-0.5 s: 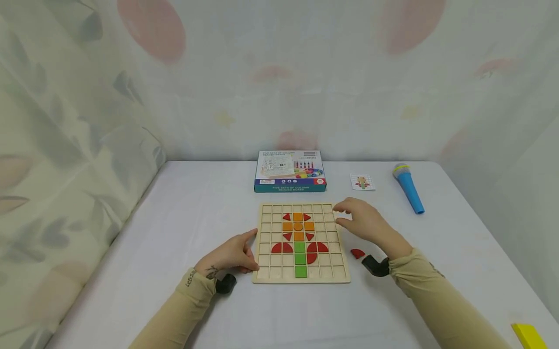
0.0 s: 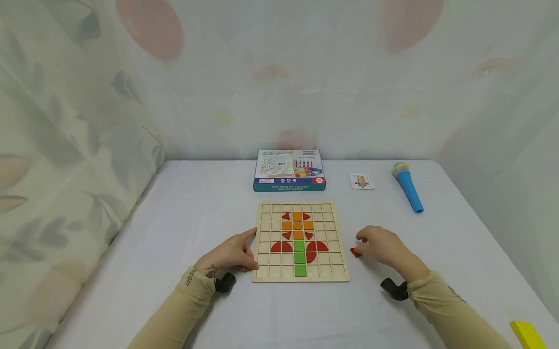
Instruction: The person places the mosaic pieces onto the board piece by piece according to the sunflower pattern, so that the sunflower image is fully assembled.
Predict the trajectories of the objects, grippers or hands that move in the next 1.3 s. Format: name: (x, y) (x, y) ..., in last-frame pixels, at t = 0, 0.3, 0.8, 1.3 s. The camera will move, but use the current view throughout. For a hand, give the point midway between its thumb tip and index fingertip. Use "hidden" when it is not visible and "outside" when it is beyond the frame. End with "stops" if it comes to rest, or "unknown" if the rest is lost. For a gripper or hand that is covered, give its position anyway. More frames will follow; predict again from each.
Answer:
red quarter-circle mosaic piece: (355, 252) (355, 250) (352, 245) (316, 228)
right hand: (351, 247) (351, 256) (345, 247) (310, 231)

